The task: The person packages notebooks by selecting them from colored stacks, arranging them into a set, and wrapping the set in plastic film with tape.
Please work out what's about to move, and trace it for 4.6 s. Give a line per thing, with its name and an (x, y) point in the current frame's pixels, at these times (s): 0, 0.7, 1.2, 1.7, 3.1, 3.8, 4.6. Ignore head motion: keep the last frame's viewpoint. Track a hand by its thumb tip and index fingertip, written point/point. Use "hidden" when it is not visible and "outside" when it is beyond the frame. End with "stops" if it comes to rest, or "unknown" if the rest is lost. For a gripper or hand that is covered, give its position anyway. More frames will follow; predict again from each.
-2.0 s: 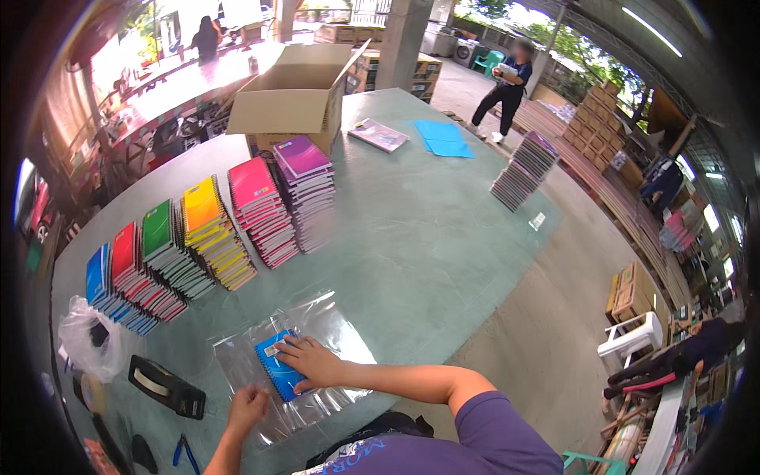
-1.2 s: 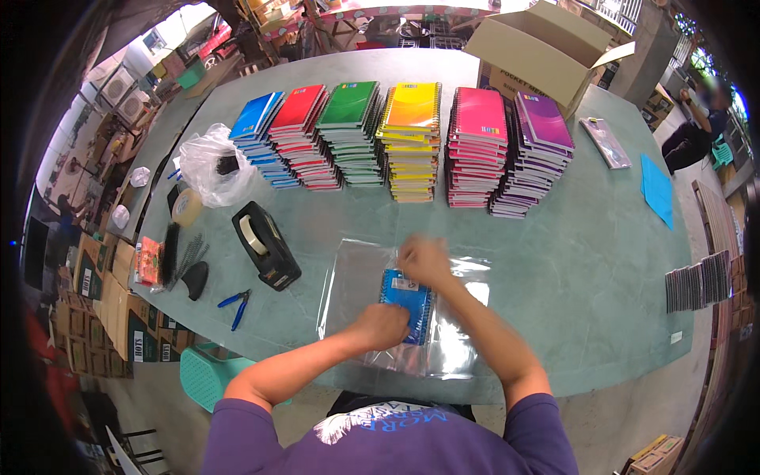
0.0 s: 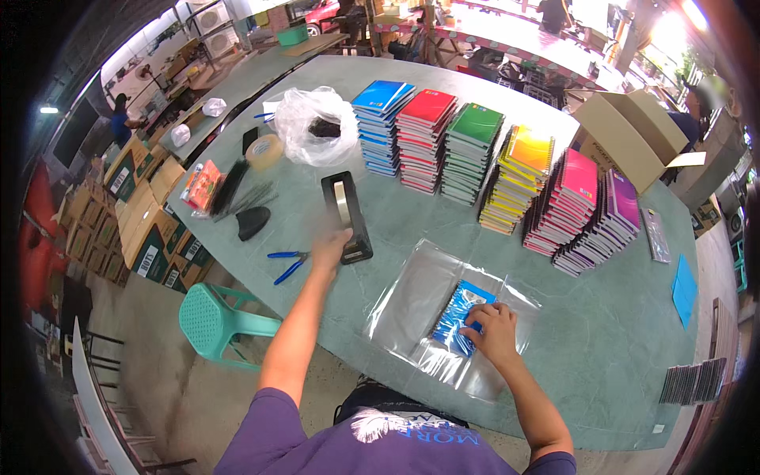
left hand: (346, 229)/(344, 238) (469, 318)/(463, 314) (458, 327)/(453, 292) (457, 339)/(463, 293) (450, 327)/(461, 305) (446, 329)/(448, 323) (338, 223)/(335, 234)
right hand: (462, 333)/(470, 326) (455, 338)/(483, 293) (471, 338)/(500, 319) (455, 322)/(488, 303) (462, 336)/(469, 328) (460, 339)/(464, 328) (460, 329)/(461, 323)

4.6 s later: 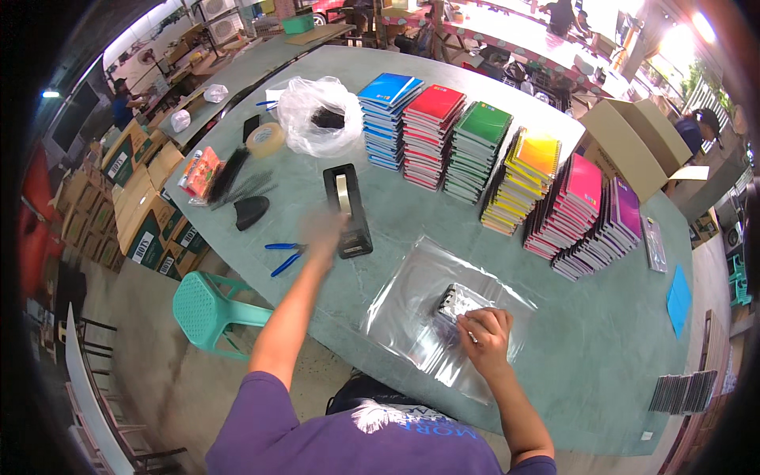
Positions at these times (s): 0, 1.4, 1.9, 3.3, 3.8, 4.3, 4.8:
first bundle of spiral notebooks: (465, 311) (460, 306) (468, 315) (479, 324) (474, 326) (477, 325) (483, 321)
first clear plastic film sheet: (465, 311) (460, 306) (468, 315) (479, 324) (474, 326) (477, 325) (483, 321)
left hand: (341, 215)/(338, 226) (450, 357)/(458, 343) (471, 286)/(473, 298) (469, 312)/(474, 310) (480, 304)/(486, 296) (474, 333)/(489, 306) (466, 327)/(470, 316)
right hand: (460, 328)/(461, 322) (478, 330)/(499, 284) (489, 305)/(473, 302) (468, 344)/(478, 327) (469, 350)/(474, 335) (467, 341)/(475, 338) (476, 332)/(482, 320)

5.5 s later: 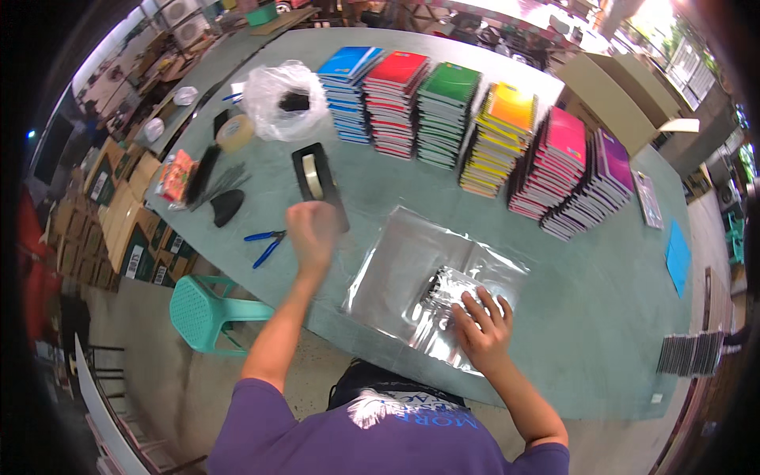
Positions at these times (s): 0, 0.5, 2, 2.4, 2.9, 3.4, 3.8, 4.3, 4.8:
first bundle of spiral notebooks: (457, 297) (449, 301) (598, 358) (651, 362) (659, 350) stops
second bundle of spiral notebooks: hidden hidden hidden hidden hidden hidden hidden (396, 141) (407, 183)
first clear plastic film sheet: (457, 297) (449, 296) (589, 357) (647, 363) (654, 351) hidden hidden hidden hidden
red spiral notebook: hidden hidden hidden hidden hidden (388, 66) (388, 66) (388, 66) (416, 138)
left hand: (339, 221)/(332, 220) (308, 244)/(308, 253) outside (671, 420)/(667, 433) (687, 420)/(682, 433) (480, 470)/(512, 471) (349, 96)/(351, 78) (390, 125)/(390, 105) (395, 163)/(403, 147)
right hand: (452, 323)/(452, 312) (446, 312)/(446, 298) (555, 369)/(590, 360) (636, 370)/(647, 362) (637, 360)/(651, 353) (609, 299)/(624, 287) (487, 212)/(498, 191) (401, 140)/(398, 141) (455, 155)/(415, 157)

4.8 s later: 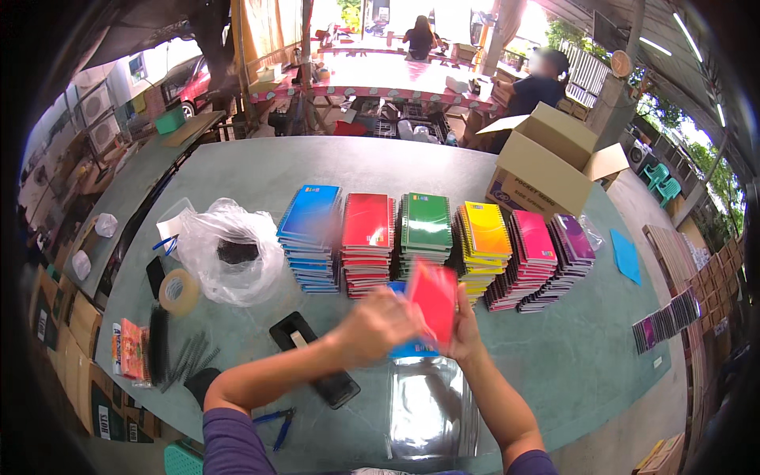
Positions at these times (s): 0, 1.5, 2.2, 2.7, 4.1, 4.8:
second bundle of spiral notebooks: (412, 332) (486, 352) (501, 362) (533, 374) (518, 364) (530, 377)
red spiral notebook: (431, 303) (485, 365) (506, 399) (535, 400) hidden hidden
green spiral notebook: hidden (513, 320) (509, 353) (542, 363) (509, 378) (519, 394)
yellow spiral notebook: (484, 228) (484, 228) (539, 283) (537, 342) (513, 357) (522, 370)
pink spiral notebook: hidden hidden hidden hidden (541, 345) (528, 376)
yellow spiral notebook: hidden hidden hidden hidden (493, 232) (556, 370)
left hand: (406, 325)/(412, 309) (502, 305)/(502, 295) (508, 277)/(517, 273) (525, 320)/(539, 325) (511, 324)/(528, 319) (544, 331)/(555, 336)
right hand: (450, 292)/(411, 304) (510, 345)/(497, 332) (535, 339)/(506, 341) (555, 353)/(534, 349) (541, 335)/(517, 335) (568, 346)/(534, 345)

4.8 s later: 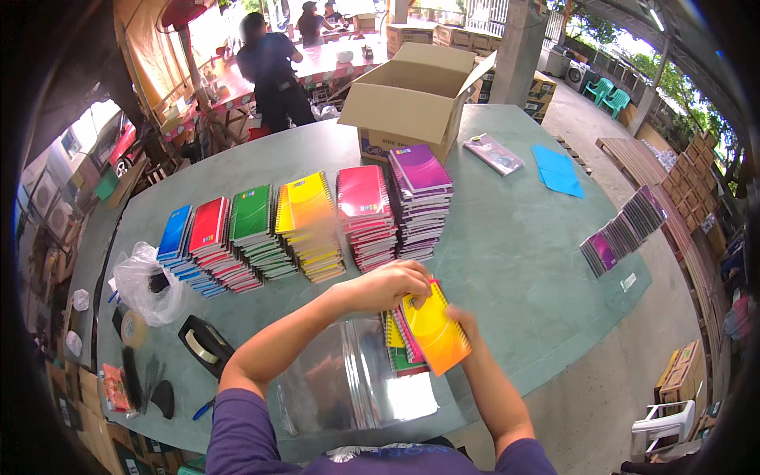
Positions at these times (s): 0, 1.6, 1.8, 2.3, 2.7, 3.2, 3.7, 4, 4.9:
second bundle of spiral notebooks: (413, 338) (341, 385) (325, 380) (332, 392) (349, 390) (369, 391) (358, 372) stops
left hand: (402, 285)/(419, 288) (349, 409)/(325, 369) (341, 407)/(305, 364) (348, 410)/(318, 375) (363, 409)/(335, 378) (371, 404)/(350, 377) (368, 399)/(367, 372) (370, 395)/(366, 372) (358, 402)/(354, 393)
right hand: (456, 295)/(413, 301) (365, 370)/(364, 335) (331, 410)/(345, 360) (337, 425)/(346, 366) (345, 416)/(367, 366) (371, 398)/(372, 373) (361, 375)/(388, 376) (361, 372)/(388, 381) (412, 358)/(415, 345)

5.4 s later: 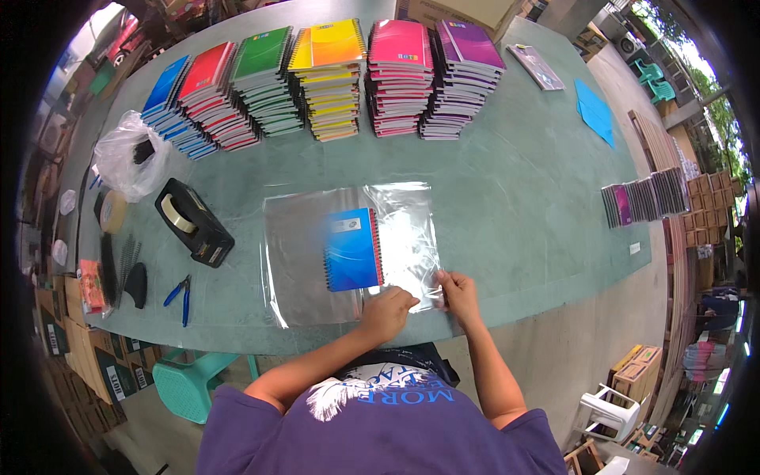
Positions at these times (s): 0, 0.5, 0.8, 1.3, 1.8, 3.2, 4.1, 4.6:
second clear plastic film sheet: (354, 254) (362, 250) (347, 252) (338, 254) (339, 249) (355, 252) (361, 250) (351, 264)
left hand: (415, 306)/(408, 305) (382, 274)/(375, 261) (351, 214)/(335, 195) (352, 166)/(358, 152) (322, 221)/(327, 207) (361, 266)/(352, 262) (210, 256)/(217, 259) (369, 241)/(357, 238)
right hand: (435, 273)/(437, 287) (417, 233)/(410, 246) (356, 259)/(368, 263) (341, 285)/(351, 266) (356, 269)/(348, 249) (352, 205)/(344, 181) (367, 258)/(355, 229) (361, 264)/(350, 202)

